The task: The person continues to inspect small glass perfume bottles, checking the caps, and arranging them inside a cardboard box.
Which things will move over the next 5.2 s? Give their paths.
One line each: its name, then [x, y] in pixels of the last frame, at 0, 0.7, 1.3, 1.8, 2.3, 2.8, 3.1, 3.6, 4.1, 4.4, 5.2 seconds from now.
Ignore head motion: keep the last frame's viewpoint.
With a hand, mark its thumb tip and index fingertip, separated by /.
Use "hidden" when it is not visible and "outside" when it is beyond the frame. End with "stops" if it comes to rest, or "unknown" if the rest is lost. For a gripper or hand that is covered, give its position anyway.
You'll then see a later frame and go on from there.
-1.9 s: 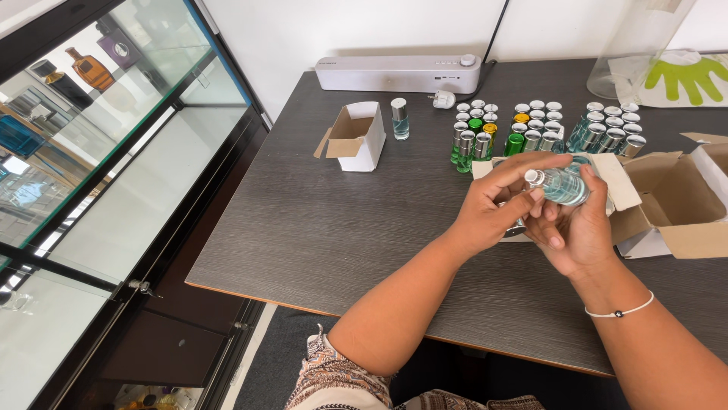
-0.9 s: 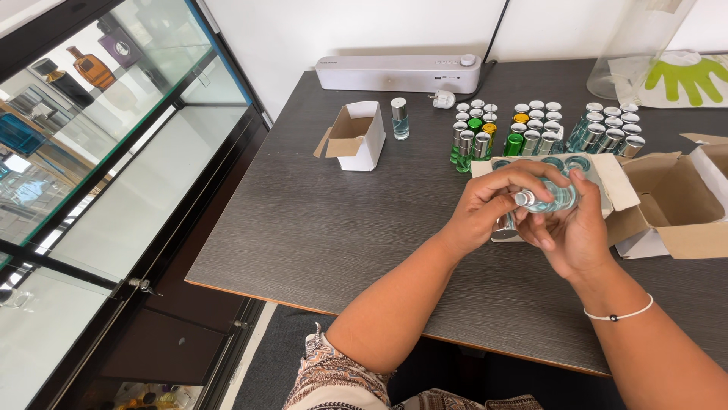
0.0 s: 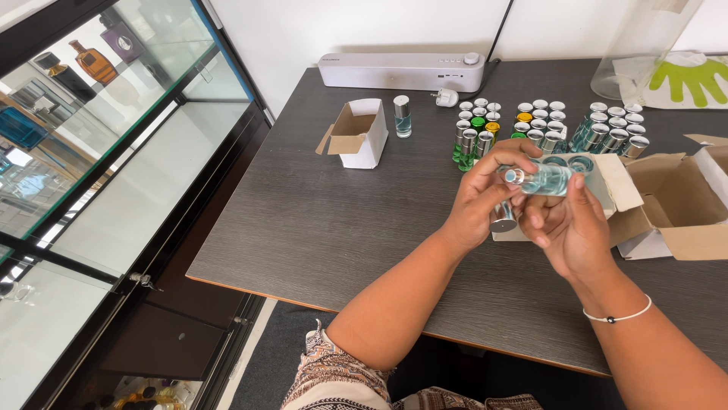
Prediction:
small clear blue glass perfume bottle: [543, 179] [550, 185] [552, 166] [551, 172] [557, 184] [560, 175] [555, 175] [562, 188] [554, 170] [550, 167] [541, 182]
left hand: [517, 181]/[532, 173] [533, 187]/[548, 169] [525, 168]/[533, 149] [530, 177]/[544, 160] [536, 187]/[549, 167] [532, 178]/[546, 158] [530, 179]/[544, 159] [541, 189]/[559, 167] [528, 167]/[535, 153] [521, 160]/[528, 151] [517, 158]/[524, 160]
right hand: [578, 175]/[544, 202] [582, 171]/[529, 208] [568, 183]/[555, 160] [582, 177]/[547, 195] [593, 174]/[547, 211] [579, 190]/[563, 164] [579, 182]/[550, 183] [591, 176]/[550, 210] [577, 189]/[563, 169] [573, 180]/[568, 189] [580, 173]/[528, 210]

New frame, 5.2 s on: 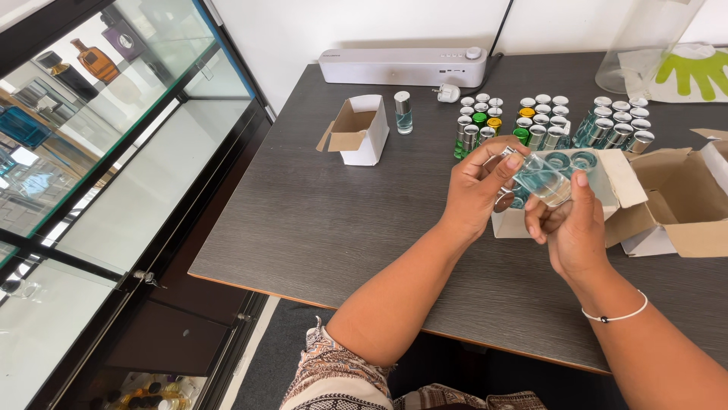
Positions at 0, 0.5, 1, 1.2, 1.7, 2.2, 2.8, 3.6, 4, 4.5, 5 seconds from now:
small clear blue glass perfume bottle: [541, 180] [536, 172] [537, 174] [538, 178] [562, 185] [554, 176] [540, 176] [552, 183] [527, 169] [531, 171] [545, 180]
left hand: [517, 156]/[524, 157] [512, 150]/[518, 153] [510, 154]/[518, 152] [514, 158]/[522, 154] [543, 182]/[555, 164] [526, 169]/[535, 157] [513, 159]/[524, 155] [527, 173]/[533, 161] [511, 154]/[510, 153] [509, 153]/[512, 151] [521, 164]/[525, 157]
right hand: [581, 170]/[528, 207] [547, 190]/[543, 168] [564, 178]/[553, 193] [574, 173]/[537, 197] [584, 166]/[555, 212] [567, 189]/[565, 166] [557, 184]/[543, 193] [585, 168]/[544, 220] [547, 184]/[526, 175] [550, 179]/[547, 202] [576, 168]/[539, 213]

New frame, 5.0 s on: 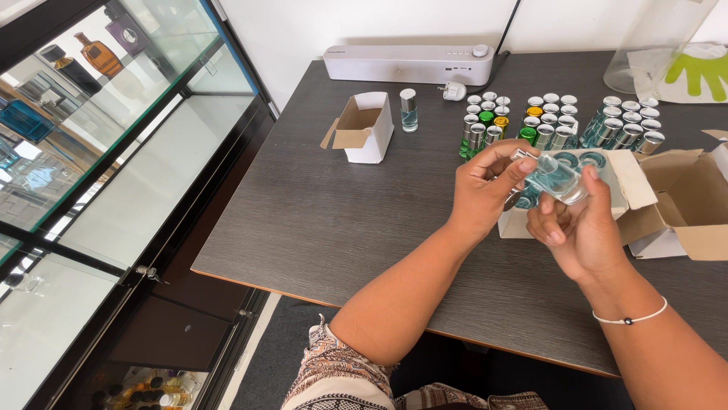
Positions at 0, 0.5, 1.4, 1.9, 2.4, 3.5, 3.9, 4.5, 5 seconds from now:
small clear blue glass perfume bottle: [554, 178] [557, 178] [551, 172] [564, 184] [552, 174] [553, 186] [538, 176] [536, 184] [533, 187]
silver bottle cap: [511, 199] [512, 200] [505, 190] [500, 184] [492, 181] [497, 185] hidden hidden hidden
left hand: [531, 161]/[534, 154] [535, 164]/[536, 155] [526, 157]/[529, 154] [544, 172]/[541, 163] [530, 160]/[523, 162] [534, 166]/[535, 164] [517, 151]/[513, 160] [512, 151]/[499, 181] [511, 152]/[498, 181]
right hand: [586, 166]/[547, 211] [584, 168]/[539, 206] [567, 176]/[557, 189] [597, 167]/[559, 210] [563, 185]/[559, 169] [585, 171]/[543, 211] [540, 194]/[547, 167] [545, 188]/[552, 203] [548, 188]/[540, 209]

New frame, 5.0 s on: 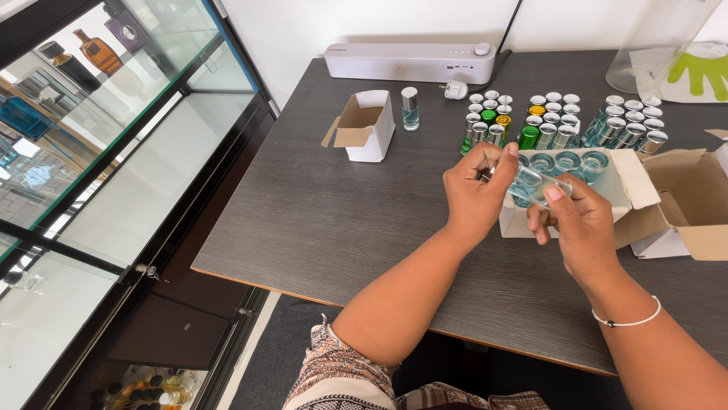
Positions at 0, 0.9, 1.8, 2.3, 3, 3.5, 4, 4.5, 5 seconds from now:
small clear blue glass perfume bottle: [535, 186] [528, 194] [530, 188] [533, 188] [525, 181] [532, 191] [533, 181] [554, 177] [560, 179]
left hand: [512, 150]/[500, 179] [505, 148]/[493, 189] [500, 148]/[495, 193] [502, 150]/[506, 198] [497, 148]/[502, 193] [501, 152]/[498, 202] [519, 146]/[502, 184] [543, 162]/[543, 143] [547, 174]/[555, 153]
right hand: [549, 186]/[542, 207] [546, 193]/[544, 218] [544, 193]/[543, 173] [541, 188]/[547, 198] [523, 197]/[540, 166] [543, 183]/[531, 200] [525, 197]/[534, 167] [537, 190]/[564, 153] [582, 183]/[545, 186]

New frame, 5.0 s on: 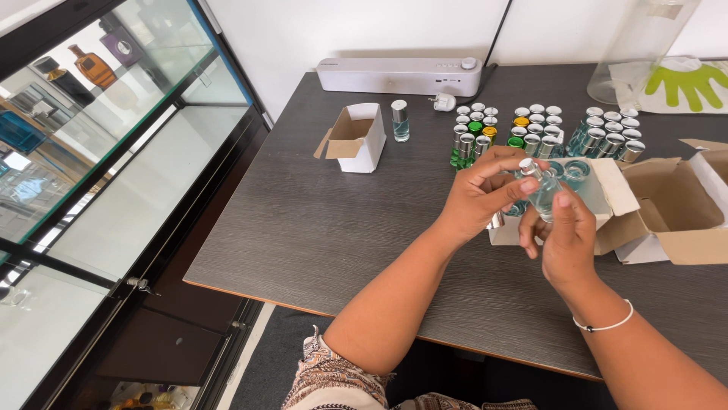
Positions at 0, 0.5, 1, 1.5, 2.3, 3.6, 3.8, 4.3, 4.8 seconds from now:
small clear blue glass perfume bottle: [544, 188] [540, 185] [534, 181] [550, 193] [518, 178] [526, 184] [522, 185] [524, 189] [529, 189]
silver bottle cap: [495, 220] [495, 218] [491, 207] [498, 217] [486, 204] [489, 204] [485, 202] [488, 205] [491, 209]
left hand: [530, 183]/[538, 163] [527, 178]/[524, 170] [511, 166]/[518, 156] [530, 179]/[536, 164] [501, 151]/[502, 150] [500, 159]/[507, 158] [494, 156]/[504, 158] [502, 158]/[511, 160] [509, 164]/[517, 163]
right hand: [565, 191]/[531, 195] [546, 204]/[545, 182] [552, 190]/[536, 193] [594, 177]/[538, 221] [524, 200]/[531, 180] [548, 199]/[516, 213] [511, 211]/[527, 182] [520, 207]/[537, 181] [542, 203]/[534, 185]

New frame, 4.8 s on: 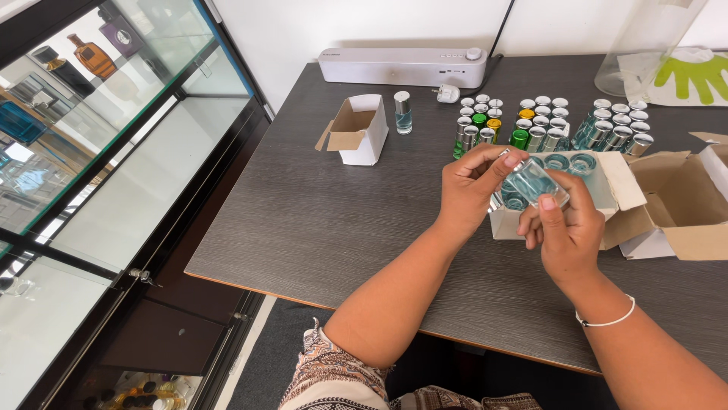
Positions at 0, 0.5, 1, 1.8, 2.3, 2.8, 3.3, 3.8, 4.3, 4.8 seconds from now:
small clear blue glass perfume bottle: [535, 182] [541, 180] [534, 174] [527, 183] [545, 177] [524, 180] [521, 182] [524, 189] [517, 178] [520, 180]
silver bottle cap: [495, 203] [497, 206] [490, 200] [495, 201] [500, 209] [489, 200] [491, 201] [477, 191] [466, 183] [461, 184]
left hand: [514, 157]/[523, 156] [527, 165]/[527, 160] [513, 150]/[509, 159] [516, 154]/[512, 164] [533, 166]/[530, 159] [508, 146]/[502, 165] [509, 148]/[496, 172] [521, 158]/[509, 176] [439, 129]/[470, 132] [428, 121]/[462, 106]
right hand: [547, 197]/[540, 179] [573, 178]/[535, 182] [523, 195]/[550, 163] [530, 194]/[532, 191] [566, 171]/[555, 198] [520, 199]/[540, 170] [522, 198]/[531, 191] [546, 180]/[526, 212] [534, 182]/[518, 183] [533, 185]/[523, 171]

